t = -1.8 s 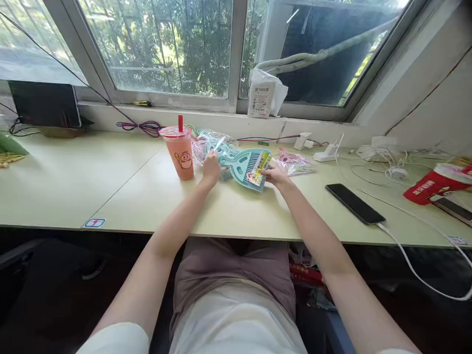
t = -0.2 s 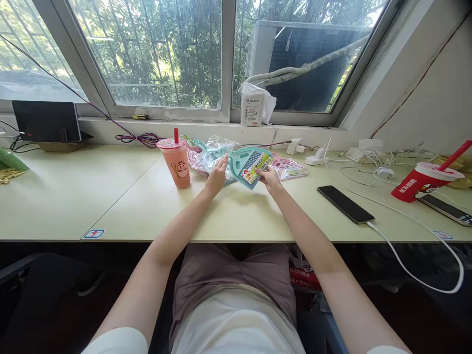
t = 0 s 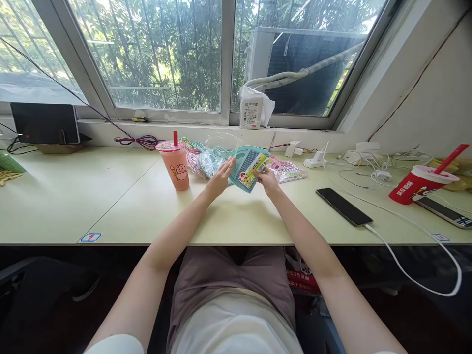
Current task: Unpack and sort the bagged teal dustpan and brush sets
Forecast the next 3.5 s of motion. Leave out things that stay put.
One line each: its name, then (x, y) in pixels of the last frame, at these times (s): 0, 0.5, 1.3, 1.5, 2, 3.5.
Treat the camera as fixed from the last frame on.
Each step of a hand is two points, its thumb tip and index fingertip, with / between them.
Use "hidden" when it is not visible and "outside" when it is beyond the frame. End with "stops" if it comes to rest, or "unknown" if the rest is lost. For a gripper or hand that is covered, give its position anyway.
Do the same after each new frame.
teal dustpan and brush set: (247, 166) (258, 152) (250, 156) (252, 154) (248, 156) (252, 157)
clear plastic bag: (224, 148) (227, 130) (232, 142) (238, 137) (239, 138) (234, 142)
left hand: (225, 173)/(238, 158) (208, 156)/(188, 149) (236, 163)/(235, 154) (242, 167)/(243, 161) (243, 171)/(236, 160) (244, 172)/(243, 163)
right hand: (248, 169)/(255, 168) (261, 163)/(264, 160) (252, 165)/(257, 163) (254, 163)/(258, 161) (250, 164)/(256, 165) (261, 159)/(263, 157)

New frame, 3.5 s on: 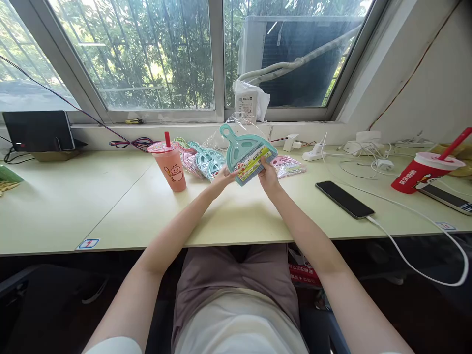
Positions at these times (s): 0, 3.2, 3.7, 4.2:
teal dustpan and brush set: (248, 154) (214, 192) (215, 195) (236, 163)
clear plastic bag: (229, 140) hidden hidden (233, 158)
right hand: (257, 156)/(259, 154) (225, 181)/(224, 180) (224, 184)/(223, 182) (246, 161)/(247, 160)

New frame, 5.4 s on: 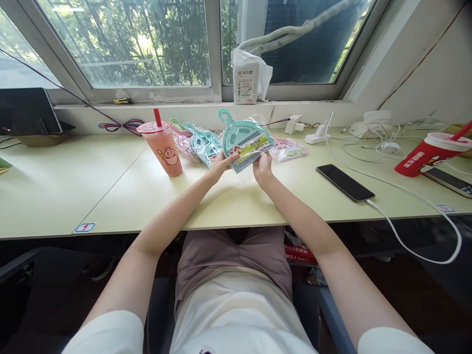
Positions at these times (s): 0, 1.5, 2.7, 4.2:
right hand: (258, 143)/(258, 139) (248, 148)/(252, 139) (250, 148)/(252, 137) (246, 150)/(250, 144)

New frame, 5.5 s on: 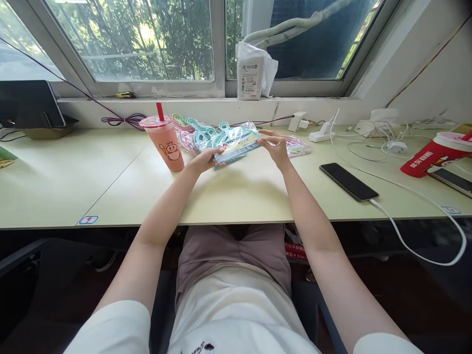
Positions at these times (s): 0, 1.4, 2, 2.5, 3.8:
teal dustpan and brush set: (235, 142) (246, 134) (239, 132) (233, 136) (241, 137)
clear plastic bag: (237, 141) (246, 134) (239, 132) (233, 136) (241, 137)
left hand: (224, 151)/(224, 149) (235, 142)/(228, 131) (230, 145)/(229, 142) unknown
right hand: (256, 139)/(255, 141) (265, 138)/(265, 138) (256, 137)/(257, 139) (238, 150)/(246, 144) (255, 144)/(256, 144)

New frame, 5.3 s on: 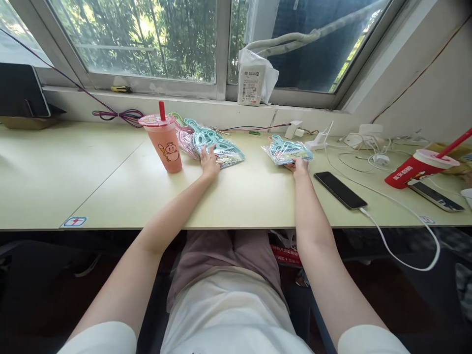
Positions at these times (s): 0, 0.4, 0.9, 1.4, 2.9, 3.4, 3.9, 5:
teal dustpan: (223, 150) (223, 150) (226, 154) (226, 162) (237, 140) (216, 141) (231, 137) (247, 163)
small teal brush with grey bristles: (225, 152) (225, 152) (227, 156) (227, 163) (237, 141) (218, 142) (232, 139) (249, 163)
clear plastic bag: (225, 152) (225, 152) (227, 156) (227, 163) (237, 145) (219, 144) (233, 139) (235, 163)
yellow printed label card: (229, 157) (229, 157) (228, 161) (228, 168) (239, 152) (222, 148) (237, 145) (258, 159)
left hand: (219, 165)/(216, 148) (214, 166)/(204, 147) (215, 162)/(217, 154) (214, 158)/(218, 157) (231, 152)/(226, 148) (210, 146)/(210, 141) (217, 139)/(223, 141) (221, 140)/(216, 136)
right hand: (292, 161)/(294, 155) (295, 158)/(305, 156) (235, 160)/(241, 151) (240, 166)/(241, 162) (229, 166)/(227, 168) (241, 160)/(231, 158) (247, 146)/(248, 148) (258, 158)/(258, 150)

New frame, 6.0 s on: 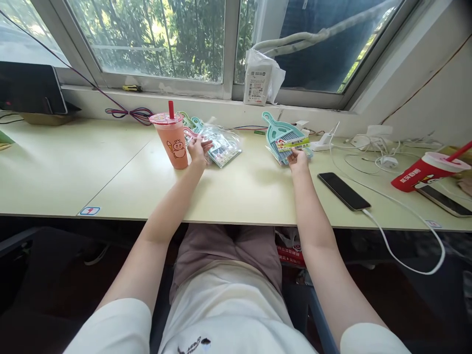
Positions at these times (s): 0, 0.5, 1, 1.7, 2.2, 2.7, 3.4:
teal dustpan: (284, 139) (267, 135) (238, 146) (246, 146) (247, 153) (227, 157) (231, 166)
small teal brush with grey bristles: (285, 140) (269, 136) (240, 149) (241, 152) (246, 156) (266, 158) (263, 172)
clear plastic bag: (218, 141) (205, 129) stops
yellow printed label card: (291, 144) (278, 139) (263, 148) hidden hidden (256, 165) (256, 165)
left hand: (202, 137)/(202, 136) (230, 142)/(233, 147) (224, 139)/(223, 136) (238, 152)/(236, 145) (241, 145)/(242, 141) (219, 140)/(220, 148) (220, 150)/(219, 152)
right hand: (289, 147)/(293, 144) (277, 143)/(282, 136) (259, 151)/(258, 152) (240, 149)/(243, 147) (242, 148)/(248, 151) (260, 142)/(264, 150) (259, 165)/(264, 167)

